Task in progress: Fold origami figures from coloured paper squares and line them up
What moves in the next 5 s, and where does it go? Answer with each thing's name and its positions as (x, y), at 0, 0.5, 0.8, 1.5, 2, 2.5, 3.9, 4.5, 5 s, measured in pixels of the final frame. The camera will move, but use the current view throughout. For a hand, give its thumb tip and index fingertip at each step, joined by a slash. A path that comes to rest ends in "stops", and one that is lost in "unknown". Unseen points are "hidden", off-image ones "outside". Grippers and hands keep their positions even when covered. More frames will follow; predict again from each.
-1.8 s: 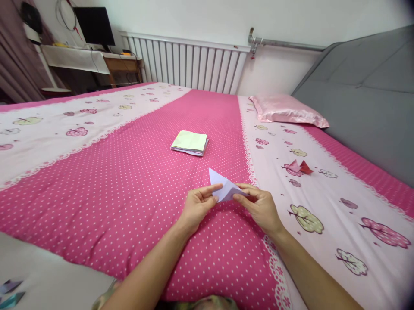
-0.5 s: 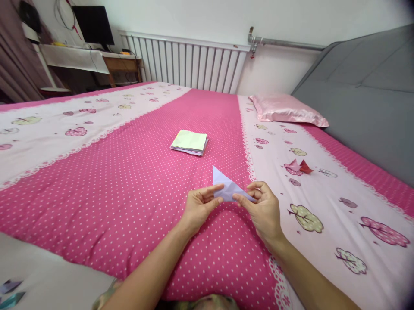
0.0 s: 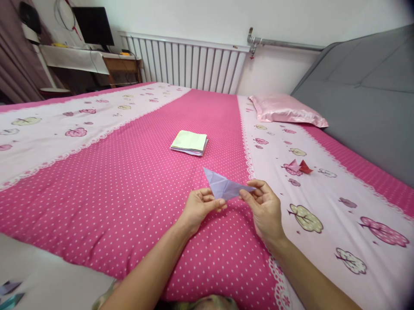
lavender folded origami paper: (224, 187) (224, 191) (223, 190) (223, 188) (225, 191) (233, 196) (231, 206) (240, 207) (229, 202)
left hand: (227, 201)/(225, 191) (231, 207)/(229, 199) (230, 204)/(228, 199) (227, 200)/(225, 199) (229, 205)/(226, 200) (227, 200)/(224, 201) (224, 197)/(227, 193) (250, 230)/(236, 190) (226, 199)/(228, 188)
right hand: (241, 191)/(247, 184) (228, 201)/(228, 194) (232, 197)/(232, 195) (248, 186)/(248, 188) (240, 192)/(243, 177) (233, 198)/(233, 197) (226, 205)/(226, 190) (240, 200)/(237, 192) (241, 198)/(227, 191)

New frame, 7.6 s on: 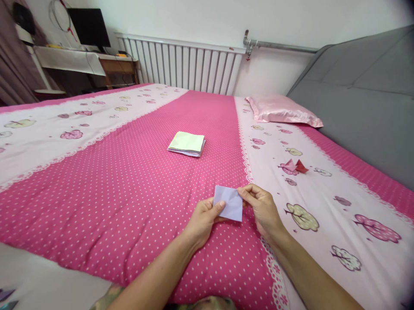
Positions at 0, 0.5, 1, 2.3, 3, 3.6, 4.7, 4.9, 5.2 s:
lavender folded origami paper: (228, 203) (226, 201) (224, 203) (229, 207) (230, 206) (226, 203) (224, 201) (229, 209) (231, 211)
left hand: (229, 201)/(235, 203) (224, 199)/(230, 197) (217, 200)/(223, 197) (226, 201)/(231, 203) (231, 205)/(235, 209) (223, 196)/(229, 201) (221, 195)/(227, 199) (228, 202)/(232, 209) (230, 208)/(228, 200)
right hand: (238, 189)/(242, 197) (239, 189)/(236, 185) (238, 207)/(232, 197) (232, 207)/(228, 204) (230, 202)/(240, 196) (237, 194)/(234, 187) (240, 197)/(238, 198) (236, 202)/(232, 187) (233, 201)/(231, 193)

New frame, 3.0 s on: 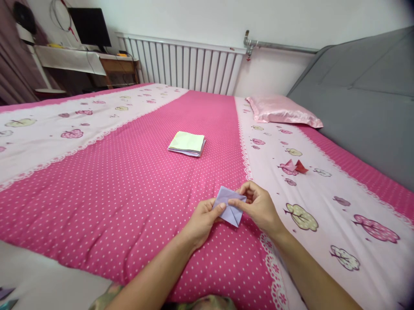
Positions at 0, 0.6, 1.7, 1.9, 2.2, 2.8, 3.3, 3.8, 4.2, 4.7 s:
lavender folded origami paper: (230, 206) (226, 202) (224, 201) (229, 209) (231, 211) (223, 191) (233, 207) (225, 198) stops
left hand: (230, 204)/(234, 208) (223, 195)/(228, 201) (221, 195)/(227, 198) (227, 201)/(231, 209) (229, 207)/(227, 199) (229, 203)/(227, 200) (226, 210)/(229, 201) (211, 207)/(220, 196) (212, 203)/(221, 196) (212, 203)/(222, 195)
right hand: (229, 202)/(240, 196) (236, 193)/(233, 186) (239, 196)/(237, 198) (236, 201)/(231, 187) (233, 200)/(231, 193) (234, 191)/(229, 187) (230, 202)/(229, 198) (246, 200)/(240, 183) (240, 202)/(236, 195) (242, 203)/(235, 194)

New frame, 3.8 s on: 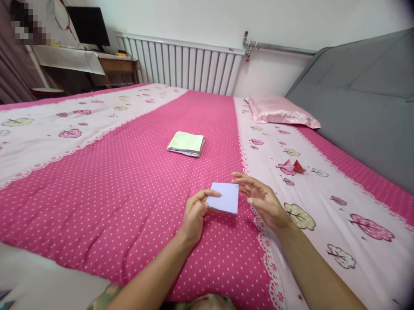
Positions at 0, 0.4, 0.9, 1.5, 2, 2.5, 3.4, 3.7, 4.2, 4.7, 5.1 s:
lavender folded origami paper: (224, 197) (224, 199) (224, 199) (226, 200) (229, 203) (225, 199) (226, 203) (226, 208) (223, 211) (222, 209) (222, 202)
left hand: (210, 206)/(219, 196) (211, 202)/(220, 196) (211, 202)/(221, 195) (213, 206)/(223, 197) (226, 214)/(228, 201) (223, 206)/(222, 200) (218, 196)/(215, 181) (224, 200)/(226, 200) (218, 195)/(221, 205) (215, 193)/(220, 203) (214, 193)/(214, 196)
right hand: (245, 199)/(238, 183) (239, 202)/(234, 194) (241, 203)/(234, 194) (241, 203)/(233, 197) (236, 201)/(232, 197) (231, 201)/(228, 198) (231, 196)/(238, 189) (230, 196)/(227, 193) (228, 198)/(227, 192) (230, 194)/(229, 186) (229, 199)/(228, 185)

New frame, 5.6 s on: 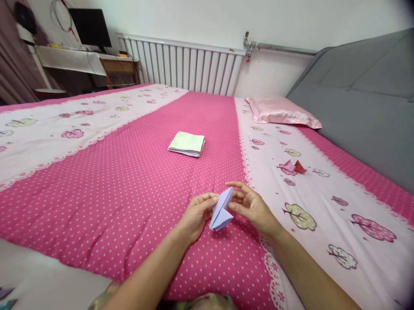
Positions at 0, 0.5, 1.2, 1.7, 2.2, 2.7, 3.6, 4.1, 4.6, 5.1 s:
lavender folded origami paper: (222, 209) (222, 193) (222, 194) (221, 195) (219, 198) (216, 201) stops
right hand: (229, 203)/(227, 185) (230, 199)/(229, 195) (228, 202)/(230, 188) (228, 202)/(226, 200) (225, 204)/(223, 203) (230, 204)/(222, 200) (235, 208)/(232, 214) (228, 203)/(226, 201) (229, 204)/(225, 200) (228, 203)/(222, 195)

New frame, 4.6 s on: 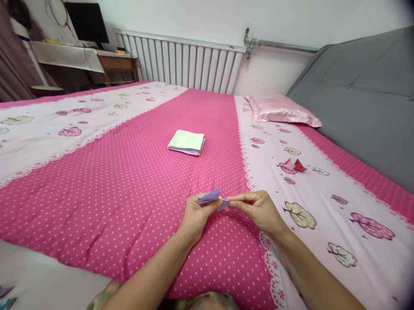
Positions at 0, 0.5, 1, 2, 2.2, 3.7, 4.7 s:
lavender folded origami paper: (215, 199) (215, 198) (224, 195) (227, 199) (225, 201) stops
left hand: (224, 202)/(222, 202) (222, 200)/(221, 198) (220, 196)/(222, 198) (224, 202)/(223, 202) (224, 203)/(223, 201) (225, 199)/(228, 202) (218, 195)/(220, 202)

